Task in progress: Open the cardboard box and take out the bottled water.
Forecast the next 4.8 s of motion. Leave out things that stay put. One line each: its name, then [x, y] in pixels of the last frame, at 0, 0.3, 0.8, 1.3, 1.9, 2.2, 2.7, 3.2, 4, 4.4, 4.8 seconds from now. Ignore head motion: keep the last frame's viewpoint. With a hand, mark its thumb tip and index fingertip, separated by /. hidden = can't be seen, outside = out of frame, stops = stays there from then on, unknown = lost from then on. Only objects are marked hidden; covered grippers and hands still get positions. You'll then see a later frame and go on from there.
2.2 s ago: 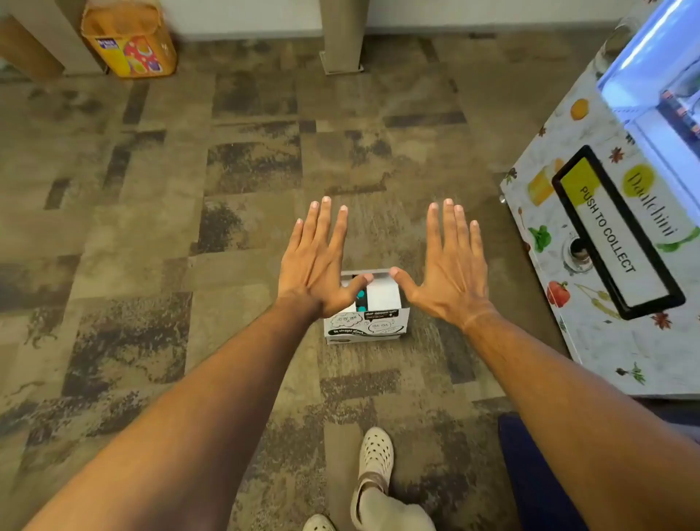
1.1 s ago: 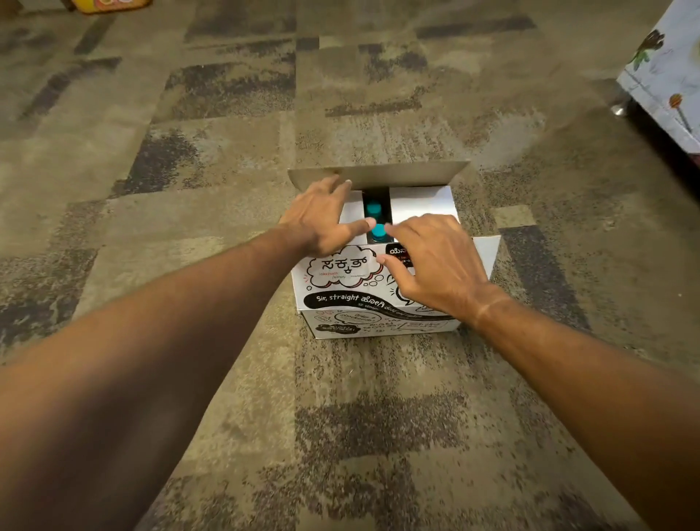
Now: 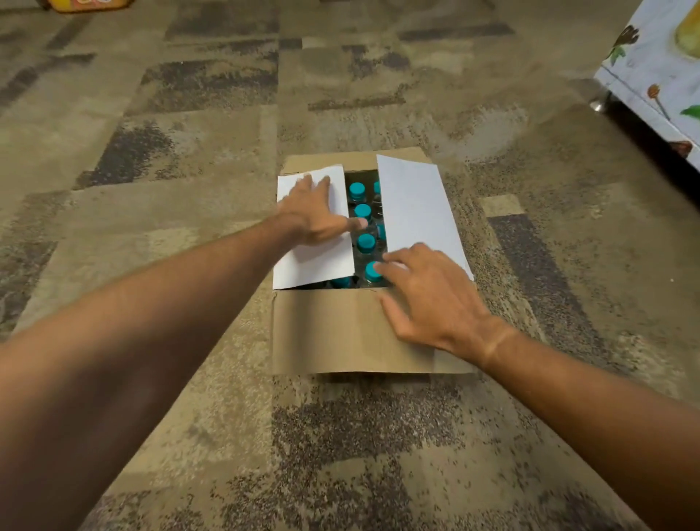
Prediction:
water bottle with teal cap: hidden hidden [295, 261] [295, 261] [295, 261] [295, 261] [296, 263] [298, 259] [119, 223] [101, 334] [144, 346]
water bottle with teal cap: hidden hidden [331, 262] [331, 262] [331, 262] [331, 262] [330, 261] [331, 256] [183, 213] [147, 323] [183, 337]
left hand: [363, 219]/[321, 172] [355, 231]/[326, 186] [221, 232]/[213, 211] [265, 268]/[270, 260] [277, 243]/[286, 235] [282, 241]/[302, 221] [297, 259]/[303, 233] [302, 256]/[304, 232] [103, 196]/[84, 167] [84, 327]/[76, 300] [122, 342]/[121, 317]
right hand: [378, 296]/[379, 264] [384, 254]/[388, 245] [517, 226]/[525, 213] [462, 254]/[465, 261] [382, 231]/[380, 219] [332, 254]/[329, 226] [329, 263]/[322, 238] [327, 257]/[325, 235] [150, 187]/[146, 153] [118, 317]/[117, 287] [157, 334]/[152, 309]

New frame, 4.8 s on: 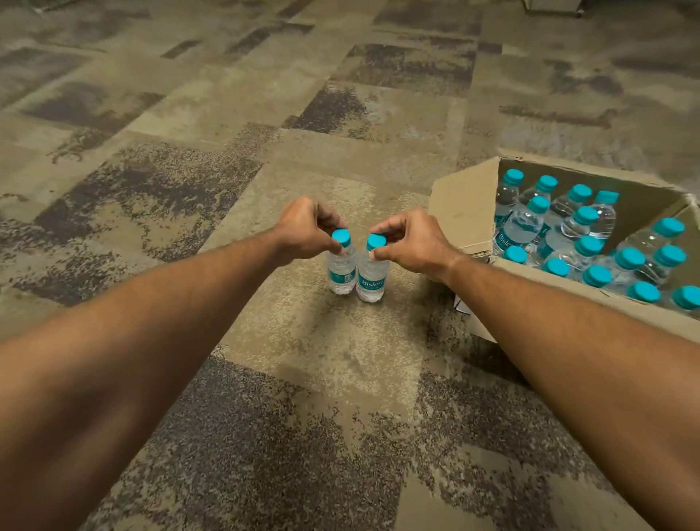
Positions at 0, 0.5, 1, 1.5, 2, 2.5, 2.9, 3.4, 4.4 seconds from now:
water bottle with teal cap: [523, 227] [523, 227] [523, 227] [526, 231] [514, 237] [531, 176] [456, 126] [310, 250] [331, 310]
water bottle with teal cap: [576, 255] [576, 255] [576, 255] [576, 255] [569, 259] [592, 196] [507, 155] [362, 268] [369, 314]
left hand: [340, 253]/[342, 232] [377, 232]/[376, 202] [545, 235]/[549, 206] [554, 220]/[554, 192] [550, 223]/[537, 200] [567, 138]/[546, 117] [484, 75]/[460, 53] [321, 226]/[309, 201] [349, 300]/[338, 251]
right hand: [371, 257]/[371, 235] [403, 231]/[411, 205] [609, 216]/[614, 193] [587, 253]/[586, 225] [580, 258]/[577, 234] [615, 166]/[624, 140] [515, 118]/[525, 87] [361, 247]/[363, 221] [368, 295]/[375, 260]

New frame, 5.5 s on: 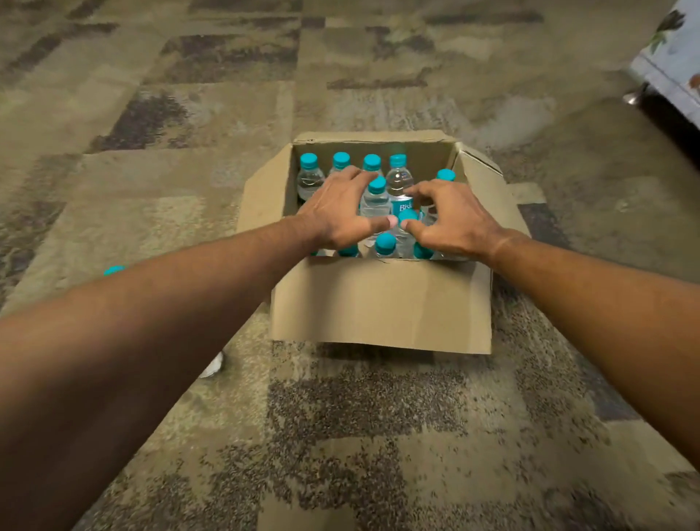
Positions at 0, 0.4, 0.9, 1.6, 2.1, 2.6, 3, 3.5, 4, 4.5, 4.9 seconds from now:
water bottle with teal cap: [375, 205] [376, 214] [370, 189] [191, 179] [141, 286] [209, 297] [223, 320] [223, 326] stops
water bottle with teal cap: [407, 232] [405, 232] [401, 210] [249, 205] [217, 306] [254, 311] [260, 323] [262, 330] stops
left hand: [393, 216]/[375, 170] [380, 201]/[380, 174] [379, 166]/[371, 145] [161, 137]/[155, 99] [112, 250]/[104, 218] [189, 282]/[189, 257] [205, 312]/[209, 284] [258, 269]/[243, 213] [399, 250]/[385, 196] [400, 251]/[398, 232] [399, 251]/[392, 230]
right hand: [404, 225]/[406, 191] [401, 232]/[399, 210] [395, 198]/[401, 173] [220, 176]/[225, 140] [185, 292]/[182, 265] [228, 307]/[224, 284] [239, 321]/[233, 295] [255, 254]/[266, 208] [415, 223]/[433, 185] [432, 219]/[448, 185] [428, 217]/[440, 193]

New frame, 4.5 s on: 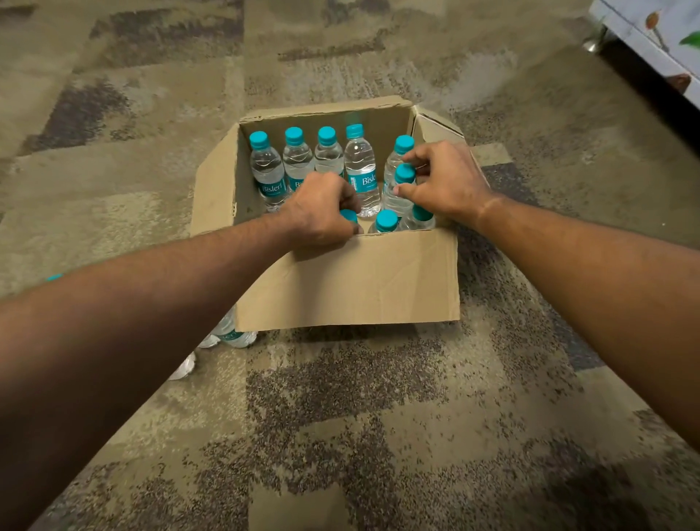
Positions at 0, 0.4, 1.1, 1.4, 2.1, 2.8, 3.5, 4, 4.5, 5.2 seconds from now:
water bottle with teal cap: [349, 222] [346, 222] [215, 151] [6, 228] outside outside outside stops
water bottle with teal cap: [401, 189] [398, 194] [303, 129] [134, 176] outside outside outside stops
left hand: [362, 226]/[359, 206] [361, 226]/[352, 205] [222, 111]/[193, 71] [24, 161]/outside outside outside outside [224, 261]/[189, 191] [287, 225]/[278, 201] [283, 231]/[269, 211]
right hand: [392, 189]/[406, 152] [389, 188]/[398, 161] [272, 83]/[290, 37] [81, 124]/[99, 73] outside outside outside [214, 232]/[227, 174] [297, 229]/[300, 202] [299, 231]/[303, 216]

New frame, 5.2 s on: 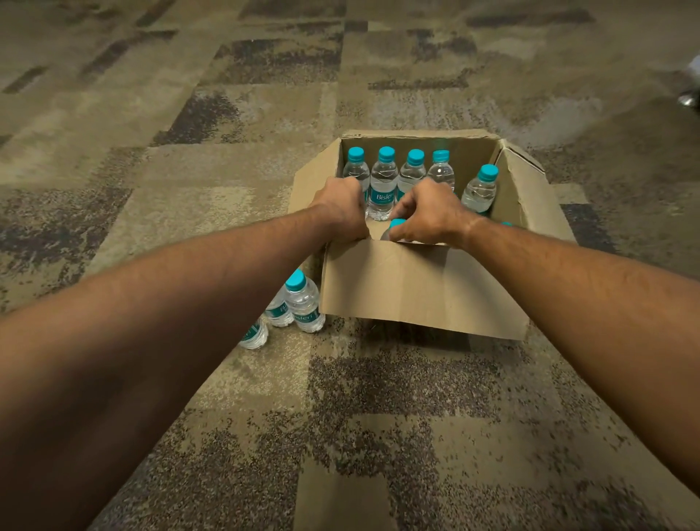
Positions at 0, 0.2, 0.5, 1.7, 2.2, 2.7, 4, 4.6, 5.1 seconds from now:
water bottle with teal cap: [362, 220] [363, 218] [336, 175] [150, 376] [180, 379] [186, 382] stops
water bottle with teal cap: [396, 230] [400, 216] [379, 165] [204, 373] [220, 364] [229, 368] stops
water bottle with teal cap: [464, 238] [464, 238] [464, 238] [464, 238] [464, 238] [464, 238] [467, 237] [457, 226] [429, 151]
water bottle with teal cap: [499, 236] [499, 236] [499, 236] [499, 236] [499, 236] [499, 236] [497, 237] [494, 225] [472, 139]
left hand: [371, 234]/[360, 215] [374, 213]/[363, 197] [344, 141]/[325, 124] [138, 375]/[125, 348] [162, 374]/[158, 345] [205, 344]/[175, 256] [484, 241]/[476, 218] [479, 218]/[464, 199] [461, 100]/[432, 70]
right hand: [387, 235]/[391, 223] [393, 204]/[397, 190] [357, 119]/[369, 101] [163, 373]/[168, 348] [181, 362]/[185, 336] [197, 316]/[209, 247] [501, 241]/[498, 216] [500, 220]/[500, 193] [466, 108]/[478, 64]

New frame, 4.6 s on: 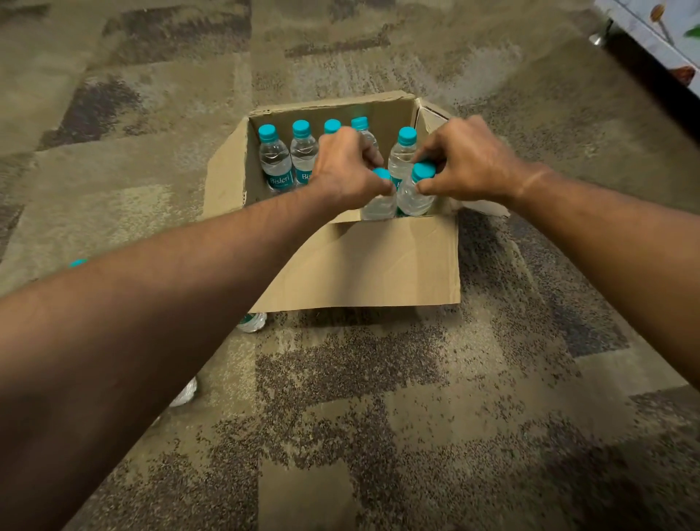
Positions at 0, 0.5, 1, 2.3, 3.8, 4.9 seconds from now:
water bottle with teal cap: [378, 198] [306, 121] [148, 301] [193, 369] [203, 361] [203, 361]
water bottle with teal cap: [417, 192] [351, 100] [195, 257] [230, 354] [244, 342] [244, 342]
water bottle with teal cap: [331, 130] [331, 130] [331, 130] [331, 130] [336, 165] [281, 132]
water bottle with teal cap: [402, 154] [402, 154] [402, 154] [402, 154] [398, 174] [348, 124]
left hand: [397, 187]/[380, 169] [330, 59]/[293, 26] [153, 253]/[128, 210] [205, 345]/[182, 286] [343, 143]/[337, 126] [285, 87]/[254, 43]
right hand: [418, 186]/[415, 157] [340, 68]/[348, 14] [190, 214]/[172, 173] [193, 318]/[194, 270] [393, 151]/[400, 127] [327, 84]/[341, 31]

